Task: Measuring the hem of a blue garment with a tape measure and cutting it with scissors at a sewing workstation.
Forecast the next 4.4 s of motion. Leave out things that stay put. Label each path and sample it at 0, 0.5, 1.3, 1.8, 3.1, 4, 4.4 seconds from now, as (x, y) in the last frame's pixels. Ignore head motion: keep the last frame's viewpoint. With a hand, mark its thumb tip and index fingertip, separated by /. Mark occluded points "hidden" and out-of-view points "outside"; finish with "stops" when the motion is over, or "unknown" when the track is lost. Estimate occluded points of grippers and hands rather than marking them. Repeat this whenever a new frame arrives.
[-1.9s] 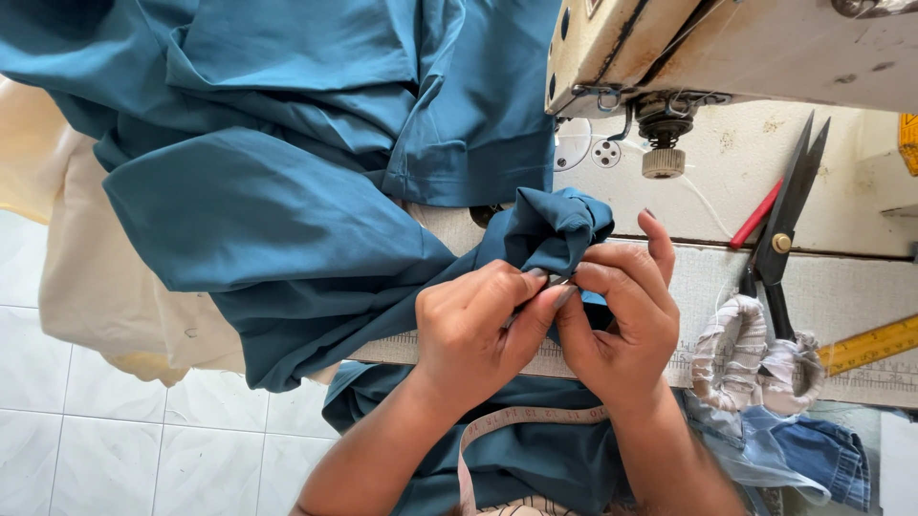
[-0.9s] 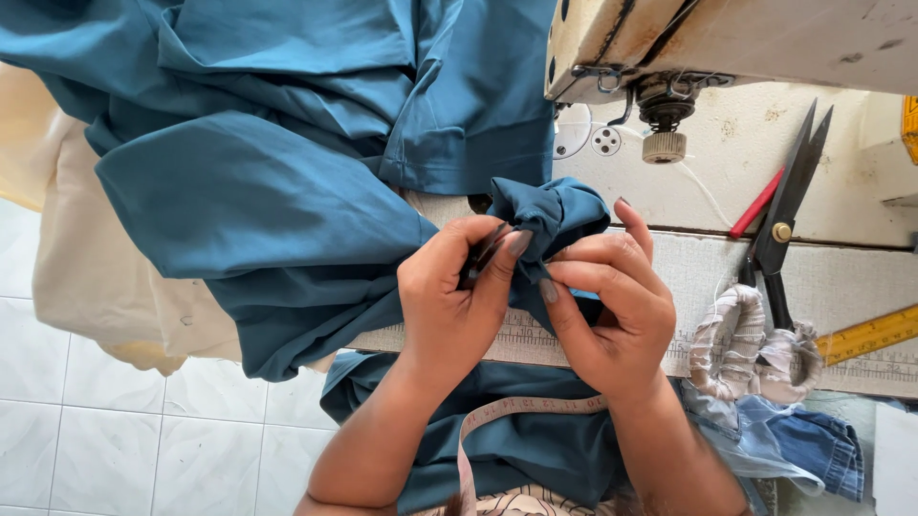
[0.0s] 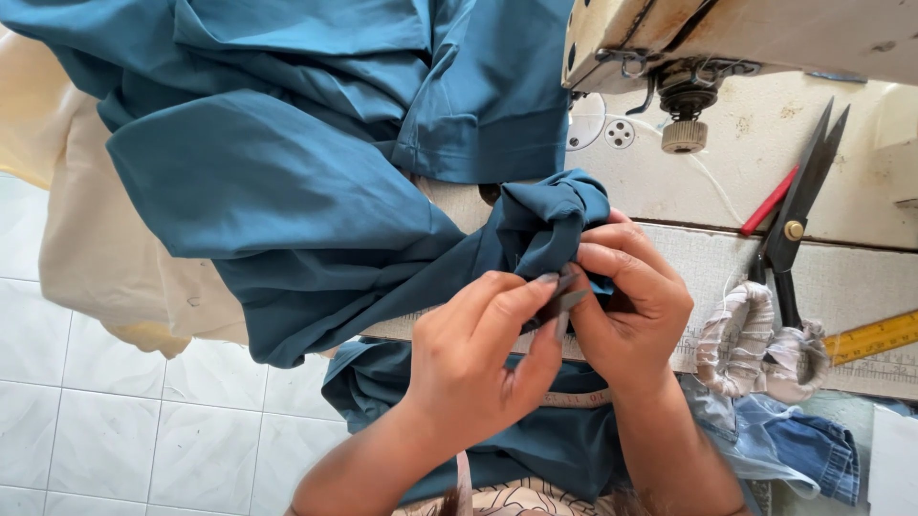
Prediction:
small black thread snips: (552, 304) (542, 293) (547, 276) (492, 247) (542, 300) (541, 292) (533, 292)
left hand: (553, 314)/(549, 286) (542, 299)/(537, 275) (559, 272)/(546, 274) (517, 237)/(508, 242) (544, 314)/(537, 280) (559, 290)/(535, 294) (578, 313)/(526, 265)
right hand: (571, 263)/(566, 264) (570, 262)/(567, 264) (562, 271)/(567, 281) (553, 278)/(553, 282) (560, 275)/(564, 273) (560, 276)/(568, 290) (558, 283)/(565, 295)

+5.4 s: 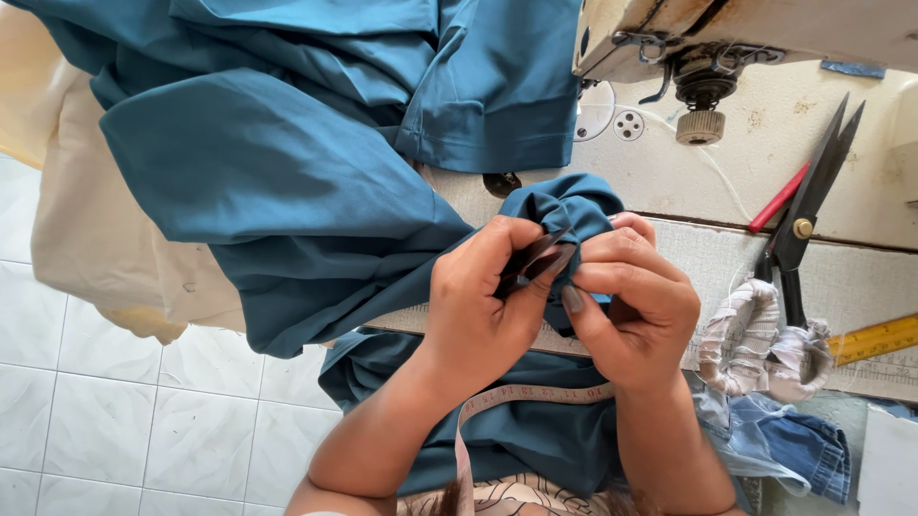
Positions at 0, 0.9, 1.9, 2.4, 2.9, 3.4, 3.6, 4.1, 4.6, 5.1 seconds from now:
teal blue garment: (337, 162) (332, 170) (332, 174) (336, 172) (332, 173) (323, 187) (321, 195) (310, 260) (308, 293) (311, 304)
small black thread snips: (528, 262) (559, 306) (549, 289) (523, 289) (503, 262) (488, 300) (530, 226) (652, 236) stops
left hand: (556, 254)/(539, 257) (553, 319)/(549, 284) (553, 289)/(534, 277) (535, 277)/(536, 270) (526, 255)/(515, 243) (523, 298)/(522, 301) (570, 261)/(550, 202) (494, 295)/(493, 302) (338, 355)/(329, 303) (283, 264)/(292, 260)
right hand: (566, 286)/(569, 297) (573, 285)/(571, 289) (572, 276)/(565, 290) (558, 281)/(550, 288) (563, 280)/(570, 286) (623, 291)/(619, 280) (711, 356)/(704, 327) outside (719, 457)/(670, 449) (600, 305)/(609, 308)

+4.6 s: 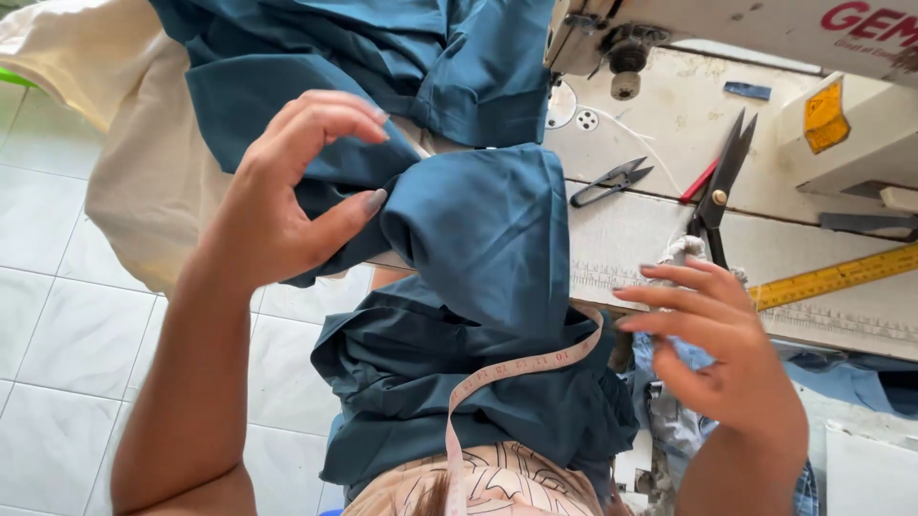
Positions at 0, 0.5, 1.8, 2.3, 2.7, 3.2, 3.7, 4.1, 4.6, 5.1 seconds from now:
teal blue garment: (366, 136) (366, 146) (337, 133) (330, 69) (344, 163) (345, 150) (356, 151) (350, 140) stops
small black thread snips: (610, 182) (610, 182) (610, 182) (610, 182) (610, 182) (610, 182) (610, 182) (651, 158) (682, 182) (681, 194)
left hand: (378, 193)/(378, 145) (334, 151)/(343, 145) (418, 197)/(423, 182) (148, 95)/(184, 90) (220, 241)/(218, 183) (517, 195)/(530, 148) (534, 179)/(552, 136) (514, 179)/(533, 125) (528, 188)/(537, 121) (535, 177)/(538, 117)
right hand: (660, 339)/(622, 334) (567, 234)/(574, 235) (612, 276)/(633, 288) (736, 219)/(779, 233) (544, 332)/(534, 319) (563, 335)/(577, 336) (494, 245)/(505, 195) (575, 240)/(602, 200) (609, 199)/(632, 158) (619, 229)/(626, 197)

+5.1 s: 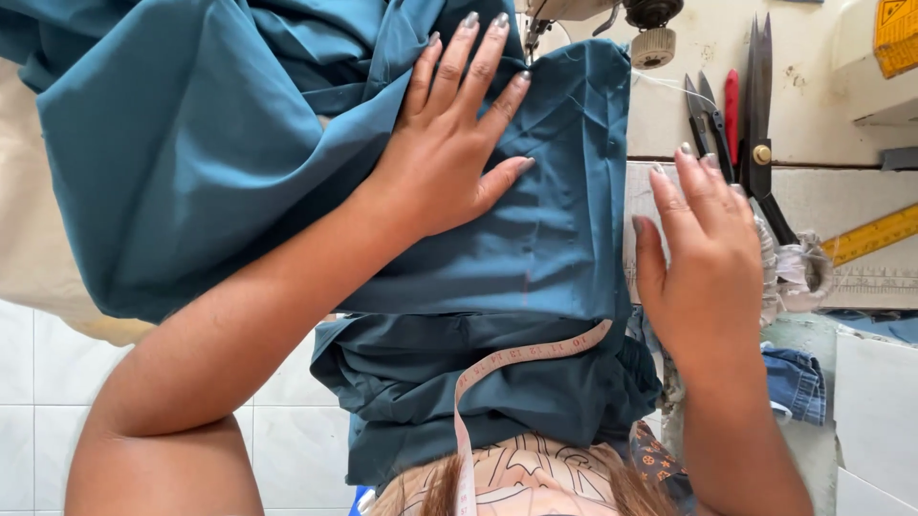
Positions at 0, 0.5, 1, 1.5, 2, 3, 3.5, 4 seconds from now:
teal blue garment: (294, 165) (297, 169) (300, 163) (304, 162) (308, 163) (318, 161) stops
pale pink tape measure: (479, 370) (479, 370) (479, 370) (479, 370) (479, 370) (479, 370) (502, 354) (487, 345)
red marking pencil: (732, 115) (732, 115) (732, 115) (732, 115) (732, 115) (732, 115) (747, 154) hidden
left hand: (534, 158)/(529, 77) (494, 208)/(480, 139) (497, 203)/(487, 137) (499, 205)/(488, 137) (500, 202)/(491, 136) (507, 205)/(519, 165) (755, 120)/(743, 106) (760, 140)/(766, 113)
right hand: (646, 219)/(653, 175) (614, 193)/(630, 197) (595, 191)/(601, 197) (589, 192)/(598, 195) (576, 269)/(592, 249) (675, 380)/(668, 385) (743, 484)/outside (663, 418)/(677, 405)

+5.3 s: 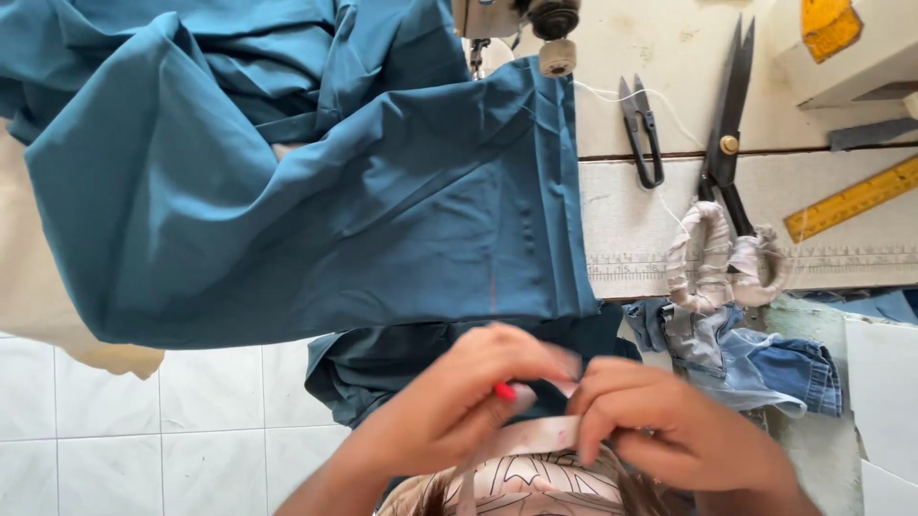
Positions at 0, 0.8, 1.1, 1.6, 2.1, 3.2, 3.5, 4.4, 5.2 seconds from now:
pale pink tape measure: (524, 434) (483, 343) (488, 336) (496, 336) (507, 335) (520, 334) (516, 332) (519, 333) (542, 378)
red marking pencil: (503, 390) (439, 297) (455, 349) (468, 358) (473, 361) (478, 360) (523, 280) hidden (691, 116)
left hand: (526, 389)/(568, 383) (434, 283)/(463, 257) (468, 291)/(469, 288) (466, 302)/(482, 288) (478, 305)/(489, 291) (483, 306)/(492, 290) (512, 284)/(506, 272) (532, 223)/(547, 225) (464, 181)/(494, 136)
right hand: (606, 419)/(585, 466) (556, 282)/(556, 287) (547, 278)/(548, 283) (553, 279)/(561, 282) (553, 280)/(561, 279) (573, 273)/(574, 272) (572, 275)/(575, 278) (574, 275)/(582, 282) (722, 390)/(682, 361)

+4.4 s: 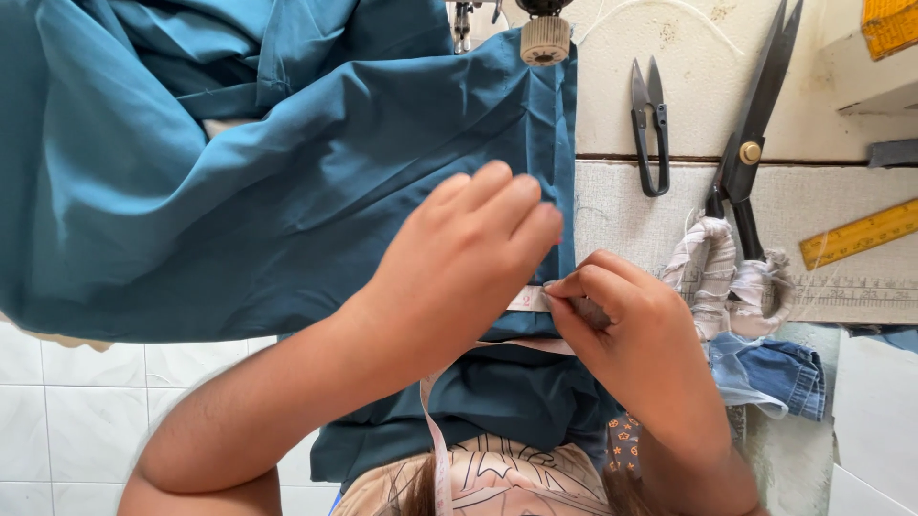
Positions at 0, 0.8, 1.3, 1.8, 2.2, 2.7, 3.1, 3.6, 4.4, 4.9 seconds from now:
teal blue garment: (222, 169) (222, 169) (208, 159) (207, 168) (220, 170) (223, 169) (227, 167) (229, 160) (243, 165) (251, 159)
pale pink tape measure: (495, 341) (516, 400) (553, 418) stops
left hand: (508, 240)/(523, 248) (427, 188)/(464, 136) (397, 264)/(413, 179) (533, 139)/(551, 99) (562, 121)/(562, 107) (549, 92)/(568, 98) (582, 94)/(579, 88) (606, 60)/(643, 41) (606, 56)/(593, 62) (530, 93)/(617, 30)
right hand: (555, 296)/(563, 305) (705, 451)/(665, 410) (456, 237)/(513, 135) (593, 224)/(608, 166) (600, 160)/(600, 144) (595, 108)/(609, 111) (622, 93)/(620, 87) (561, 206)/(604, 141) (553, 340)/(573, 301) (556, 221)/(563, 167)

